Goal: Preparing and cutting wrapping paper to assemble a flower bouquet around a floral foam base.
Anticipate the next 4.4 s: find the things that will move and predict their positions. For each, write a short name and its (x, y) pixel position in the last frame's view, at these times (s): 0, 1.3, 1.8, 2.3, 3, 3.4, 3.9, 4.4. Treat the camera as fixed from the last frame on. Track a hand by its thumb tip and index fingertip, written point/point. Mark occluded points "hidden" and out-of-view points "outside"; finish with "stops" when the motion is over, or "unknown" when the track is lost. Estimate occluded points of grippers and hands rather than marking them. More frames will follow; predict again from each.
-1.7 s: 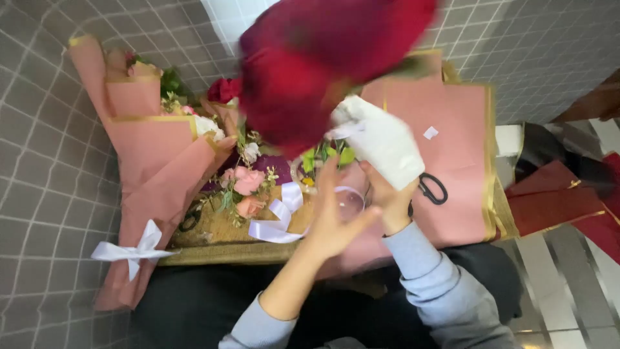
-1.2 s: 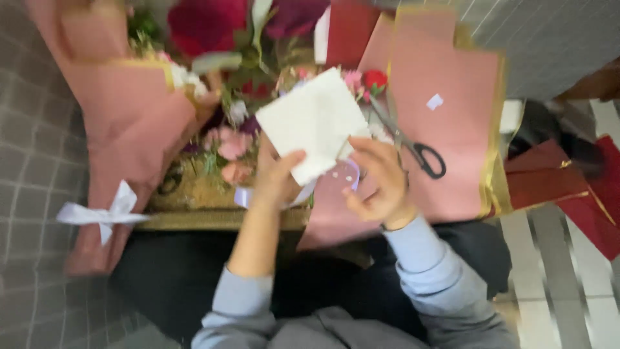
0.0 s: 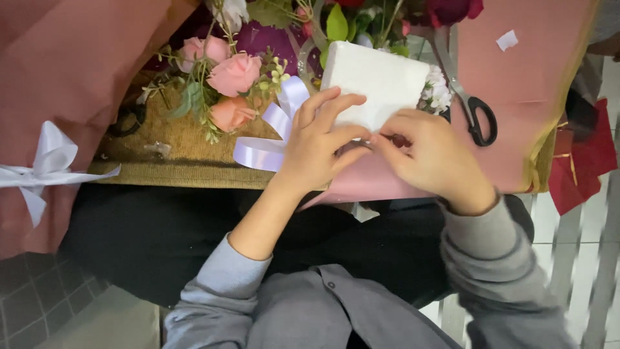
white foam block with dark red roses: (376, 82) (364, 78) (367, 80) (370, 80) (370, 82) (369, 82) (370, 82) (369, 87)
left hand: (371, 146)/(367, 135) (358, 134)/(358, 134) (360, 137)/(361, 135) (371, 137)/(363, 136) (370, 135)/(362, 137) (367, 135)/(362, 136) (366, 142)/(363, 135) (358, 124)/(345, 77)
right hand: (380, 138)/(385, 145) (381, 129)/(394, 133) (387, 133)/(395, 140) (385, 135)/(393, 149) (377, 129)/(394, 157) (378, 133)/(388, 158) (388, 137)/(397, 138) (382, 130)/(409, 106)

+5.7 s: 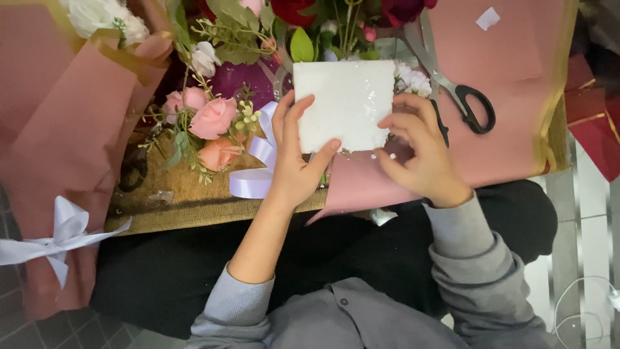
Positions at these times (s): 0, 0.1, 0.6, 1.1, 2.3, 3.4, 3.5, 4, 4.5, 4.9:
white foam block with dark red roses: (344, 103) (344, 103) (342, 104) (343, 105) (388, 48) (423, 101) (425, 101) (414, 96) (407, 100) (402, 86)
left hand: (340, 138)/(314, 96) (339, 139)/(314, 95) (336, 138)/(311, 96) (335, 143)/(309, 100) (377, 129)/(324, 19) (446, 159)/(487, 5) (473, 167)/(534, 56) (476, 199)/(540, 152) (466, 134)/outside (389, 88)/outside
right hand: (375, 148)/(380, 122) (376, 157)/(380, 122) (353, 150)/(379, 113) (379, 137)/(408, 95) (373, 121)/(415, 28) (393, 138)/(415, 85) (393, 137)/(414, 85) (390, 132)/(410, 84) (389, 132)/(405, 86) (388, 135)/(403, 90)

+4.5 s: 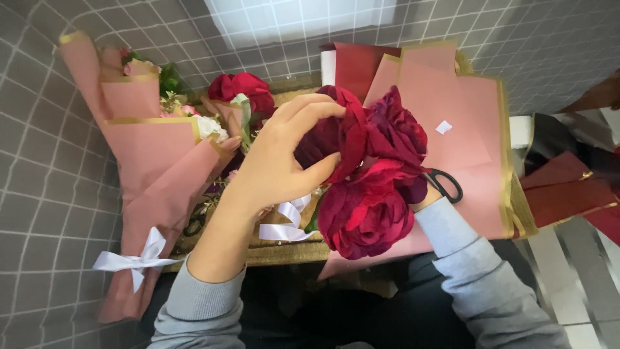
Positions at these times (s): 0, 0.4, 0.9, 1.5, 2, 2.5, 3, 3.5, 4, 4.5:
white foam block with dark red roses: (368, 170) (364, 162) (363, 164) (368, 172) (358, 164) (349, 159) (356, 146) (340, 125) (348, 133) (344, 151)
left hand: (332, 164)/(341, 115) (314, 153)/(342, 96) (341, 150)/(318, 118) (343, 168)/(347, 120) (332, 157)/(326, 129) (329, 144)/(328, 136) (364, 230)/(340, 210) (349, 186)/(326, 147) (357, 231)/(338, 179) (316, 197)/(290, 154)
right hand: (385, 201)/(392, 167) (383, 203)/(389, 170) (383, 204)/(387, 172) (381, 204)/(384, 175) (380, 205)/(382, 177) (378, 206)/(380, 180) (354, 188)/(356, 159) (352, 191)/(354, 163) (351, 191)/(355, 169) (363, 191)/(363, 150)

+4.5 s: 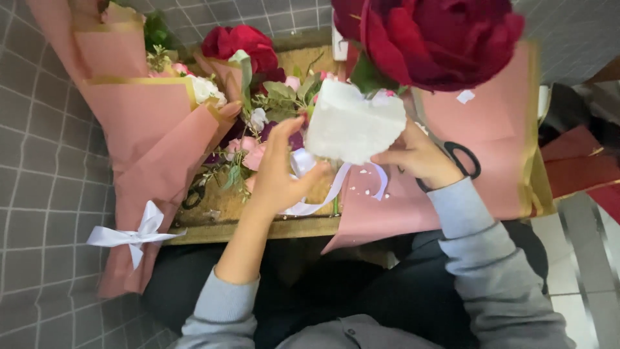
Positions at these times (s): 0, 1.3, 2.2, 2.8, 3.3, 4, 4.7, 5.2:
white foam block with dark red roses: (356, 118) (305, 137) (311, 152) (308, 149) (448, 148) (491, 148) (452, 159) (431, 159)
black-handled scissors: (448, 149) (427, 141) (441, 142) (447, 146) (436, 156) (420, 172) stops
bunch of pink buds and small white flowers: hidden (384, 110) (384, 110) (384, 110) (384, 110) (384, 110) (354, 114) (300, 71)
curled lavender satin ribbon: (308, 194) (308, 194) (308, 194) (308, 194) (308, 194) (308, 194) (308, 194) (298, 170)
clear tape roll: hidden (342, 106) hidden hidden hidden hidden (338, 102) (315, 99)
left hand: (328, 167)/(301, 119) (296, 147)/(278, 129) (298, 132)/(297, 117) (291, 125)/(293, 117) (433, 126)/(431, 104) (399, 149)/(391, 106) (358, 138)/(363, 107) (301, 84)/(296, 63)
right hand: (375, 162)/(377, 118) (422, 163)/(428, 162) (434, 166)/(457, 137) (437, 179)/(453, 151) (458, 144)/(467, 97) (507, 151)/(525, 116) (468, 161)/(482, 123) (444, 158)/(460, 120)

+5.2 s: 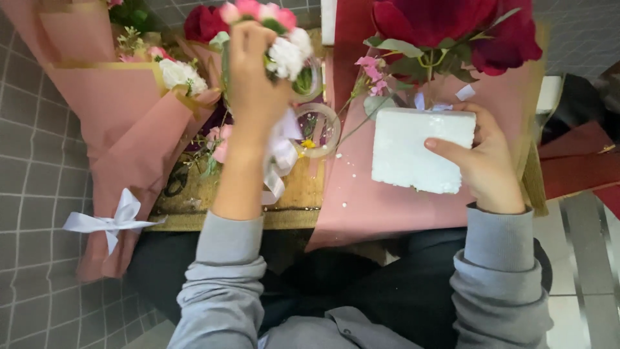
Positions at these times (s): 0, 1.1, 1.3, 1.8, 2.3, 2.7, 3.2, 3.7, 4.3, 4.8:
white foam block with dark red roses: (422, 147) (448, 129) (455, 120) (395, 130) (371, 130) (368, 122) (321, 154) (300, 151) (296, 149) (296, 135)
black-handled scissors: (410, 160) (410, 160) (410, 160) (410, 160) (410, 160) (410, 160) (410, 160) (410, 160) (411, 132) (500, 140)
bunch of pink buds and small white flowers: (271, 48) (268, 86) stops
pink blossom and small red rose stems: (373, 80) (368, 75) (349, 46) (219, 62) (241, 58) stops
curled lavender satin ribbon: (279, 155) (261, 185) stops
left hand: (284, 63)/(276, 40) (352, 112)/(353, 95) (340, 90)/(341, 73) (229, 102)/(205, 76) (246, 110)/(212, 71) (288, 172)/(287, 139) (275, 175)/(258, 104) (286, 154)/(270, 114) (283, 147)/(269, 107) (396, 202)/(403, 175)
right hand: (435, 147)/(456, 106) (446, 117)/(486, 87) (470, 117)/(497, 85) (402, 131)/(419, 94) (373, 136)/(388, 93) (373, 125)/(386, 89) (320, 155)/(330, 111) (335, 142)/(343, 110) (398, 170)/(416, 132) (496, 158)/(512, 140)

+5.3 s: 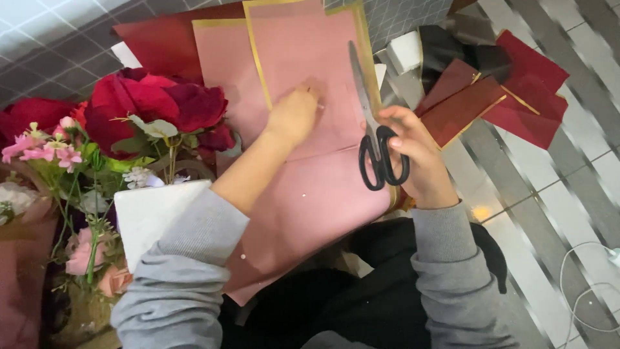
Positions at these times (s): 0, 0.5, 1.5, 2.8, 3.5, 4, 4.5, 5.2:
black-handled scissors: (372, 128) (334, 162) (318, 154) (301, 161) (292, 164) (297, 166) (305, 159) hidden
dark red gold-edged wrapping paper: (165, 44) (165, 44) (165, 44) (165, 44) (211, 164) (207, 126) (165, 174) (201, 169)
pink gold-edged wrapping paper: (310, 150) (310, 150) (316, 126) (320, 129) (310, 128) (318, 124) (328, 120) hidden
left hand: (316, 108)/(316, 97) (232, 176)/(232, 183) (309, 204)/(277, 173) (176, 206)/(164, 200) (229, 161)/(201, 157) (214, 168)/(208, 155) (54, 172)/(9, 174) outside
right hand: (390, 140)/(382, 110) (336, 169)/(327, 143) (300, 171)/(306, 138) (285, 185)/(291, 140) (291, 198)/(288, 155) (287, 199)/(289, 151) (303, 189)/(298, 148) (325, 144)/(329, 132)

